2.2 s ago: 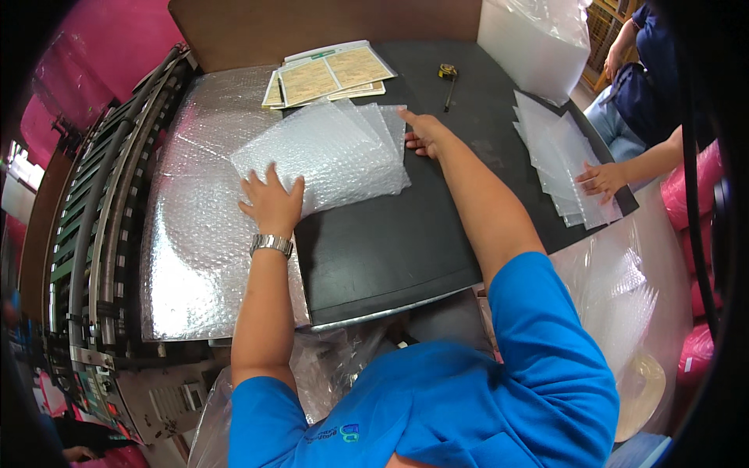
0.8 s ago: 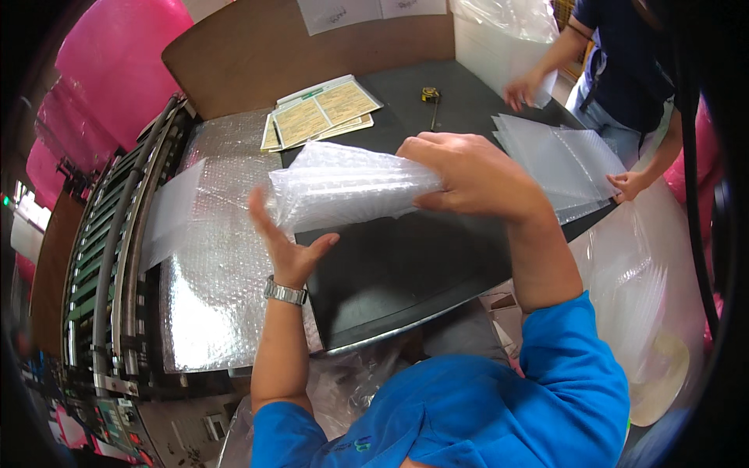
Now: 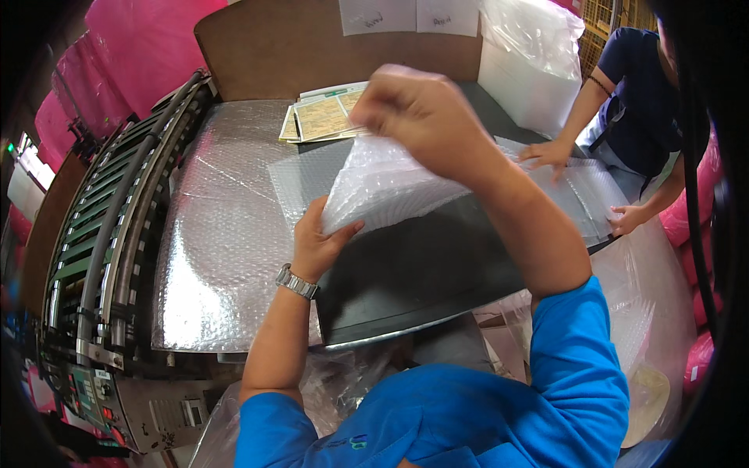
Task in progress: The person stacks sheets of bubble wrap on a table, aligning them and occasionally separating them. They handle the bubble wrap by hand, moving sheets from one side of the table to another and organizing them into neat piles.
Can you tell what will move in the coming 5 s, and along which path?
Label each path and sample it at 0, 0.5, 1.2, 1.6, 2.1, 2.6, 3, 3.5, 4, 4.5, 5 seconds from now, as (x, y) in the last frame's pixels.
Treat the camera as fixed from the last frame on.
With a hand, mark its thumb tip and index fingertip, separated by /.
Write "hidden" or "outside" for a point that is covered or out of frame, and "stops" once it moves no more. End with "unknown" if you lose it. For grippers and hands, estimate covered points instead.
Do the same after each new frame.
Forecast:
stack of bubble wrap sheets: (386, 187) (336, 139) (259, 123) (255, 123) (262, 124) (253, 143) (256, 151) (408, 226) (461, 162) (433, 184) (398, 220)
left hand: (360, 224)/(339, 199) (318, 195)/(295, 177) (271, 190)/(238, 192) (265, 195)/(238, 191) (264, 196)/(241, 191) (244, 194)/(264, 182) (244, 196)/(268, 184) (400, 284)/(393, 266) (336, 354)/(316, 293) unknown
right hand: (359, 106)/(368, 112) (470, 162)/(470, 169) (433, 267)/(433, 261) (432, 267)/(432, 262) unknown

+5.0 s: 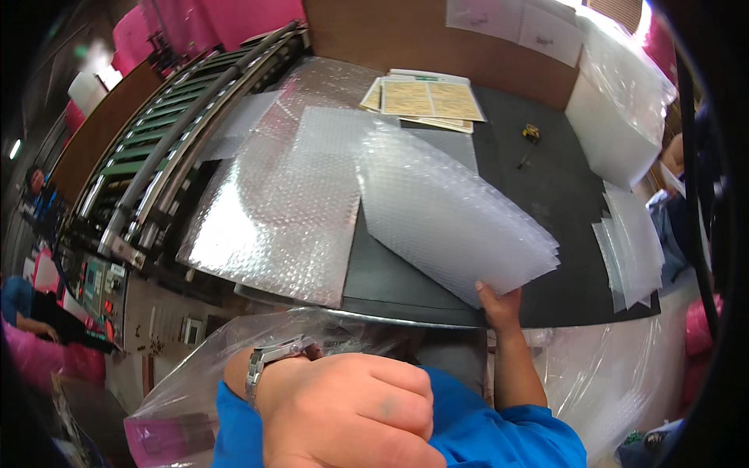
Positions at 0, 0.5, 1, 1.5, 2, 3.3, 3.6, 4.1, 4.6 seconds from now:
stack of bubble wrap sheets: (451, 216) (418, 217) (421, 214) (423, 213) (498, 184) (461, 211) (499, 226) (684, 322) (619, 424)
left hand: outside (410, 321)/(414, 286) (362, 272)/(356, 251) (361, 274)/(353, 256) (376, 270)/(368, 252) (351, 270)/(346, 250) (349, 269)/(344, 248) (363, 275)/(353, 246) (355, 270)/(349, 244)
right hand: (476, 286)/(492, 259) (449, 286)/(467, 257) (453, 281)/(467, 257) (458, 277)/(463, 258) (534, 244)/(509, 229) (487, 249)/(485, 235) (527, 275)/(522, 253) (664, 406)/(676, 379) (609, 457)/(607, 456)

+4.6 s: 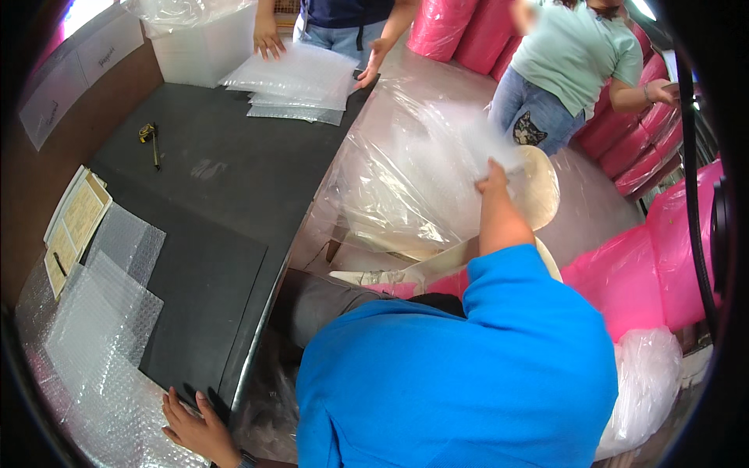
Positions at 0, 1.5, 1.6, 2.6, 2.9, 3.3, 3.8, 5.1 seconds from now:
stack of bubble wrap sheets: (105, 310) (105, 310) (105, 310) (124, 315) (123, 321) (122, 333) (121, 311) (131, 242)
left hand: (194, 395)/(168, 392) (208, 392)/(177, 385) (209, 393)/(178, 386) (200, 390)/(165, 388) (175, 378)/(147, 375) (82, 374)/(65, 390) (91, 345)/(67, 355) (124, 314)/(108, 300)
right hand: (489, 157)/(487, 158) (442, 101)/(447, 91) (440, 99)/(445, 89) (142, 252)/(140, 210) (135, 268)/(126, 222) (131, 268)/(137, 232) (128, 262)/(111, 231) (193, 244)/(180, 205)

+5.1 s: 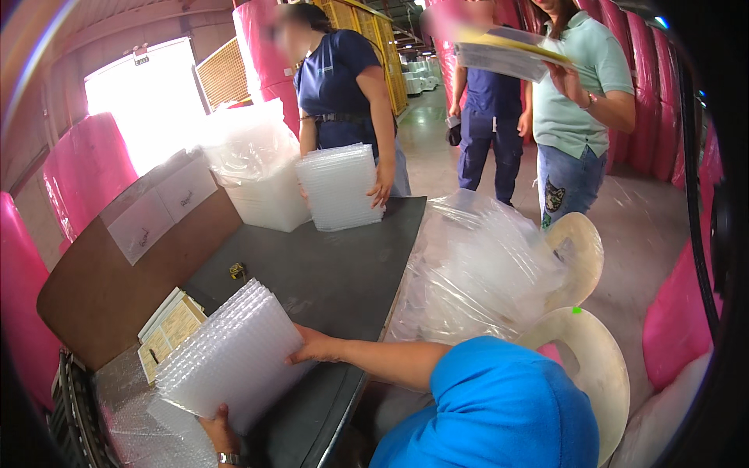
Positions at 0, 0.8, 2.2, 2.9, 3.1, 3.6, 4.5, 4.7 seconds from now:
stack of bubble wrap sheets: (232, 357) (229, 381) (232, 357) (235, 354) (236, 354) (229, 359) (246, 376) (261, 366)
left hand: (222, 406)/(206, 394) (238, 412)/(200, 395) (233, 406)/(214, 398) (236, 404)/(215, 394) (235, 404)/(215, 394) (231, 412)/(212, 402) (244, 403)/(237, 395) (250, 407)/(235, 397)
right hand: (286, 363)/(274, 333) (268, 353)/(246, 338) (509, 401)/(455, 438) (559, 387)/(509, 424) (541, 390)/(479, 423) (389, 202)/(363, 180) (309, 318)/(304, 305) (334, 272)/(352, 245)

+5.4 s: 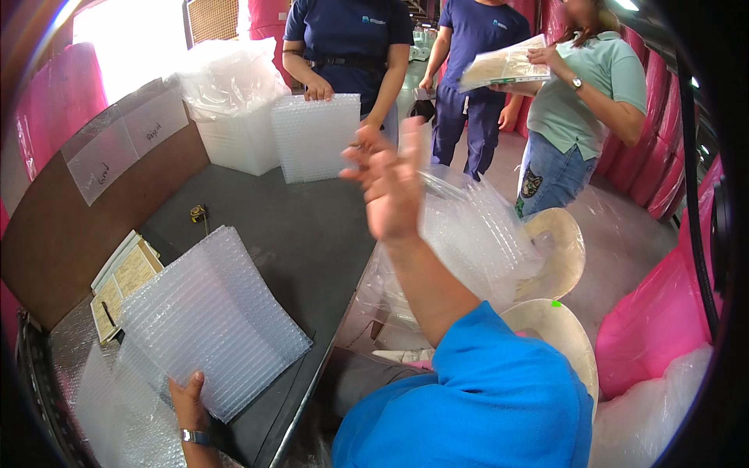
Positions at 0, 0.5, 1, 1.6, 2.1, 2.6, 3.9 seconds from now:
stack of bubble wrap sheets: (214, 322) (193, 313) (202, 315) (202, 310) (205, 311) (203, 308) (215, 305)
left hand: (200, 375)/(178, 357) (197, 377)/(178, 361) (208, 376)/(187, 360) (211, 374)/(187, 357) (212, 372)/(189, 354) (213, 371)/(188, 354) (214, 369)/(199, 353)
right hand: (375, 161)/(398, 127) (262, 327)/(242, 279) (261, 320)/(252, 298) (268, 326)/(259, 305) (268, 323)/(260, 304) (268, 322)/(260, 303) (275, 319)/(267, 301)

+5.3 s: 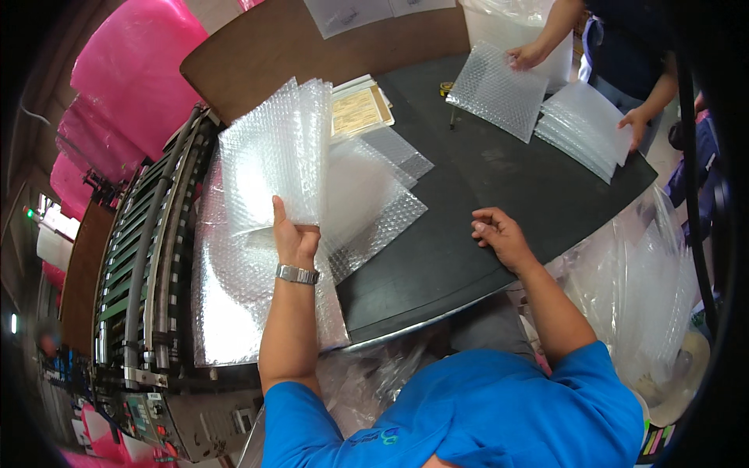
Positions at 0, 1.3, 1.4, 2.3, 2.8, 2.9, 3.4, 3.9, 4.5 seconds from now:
stack of bubble wrap sheets: (279, 164) (675, 240) (654, 244) (664, 293) stops
loose pile of bubble wrap sheets: (365, 205) (365, 205) (365, 205) (365, 205) (365, 205) (365, 205) (365, 219) (378, 223) (377, 227)
left hand: (272, 197)/(291, 186) (405, 237)/(403, 220) (403, 235)/(401, 217) (401, 233)/(398, 217) (407, 232)/(404, 217) (409, 230)/(407, 215) (306, 205)/(282, 188) (379, 226)/(367, 205) (338, 224)/(320, 206)
right hand: (476, 226)/(472, 212) (687, 247)/(702, 248) (660, 250)/(679, 253) (624, 248)/(654, 242) (630, 245)/(639, 232) (625, 228)/(633, 214) (410, 171)/(423, 146) (409, 189)/(421, 152) (406, 184)/(418, 156)

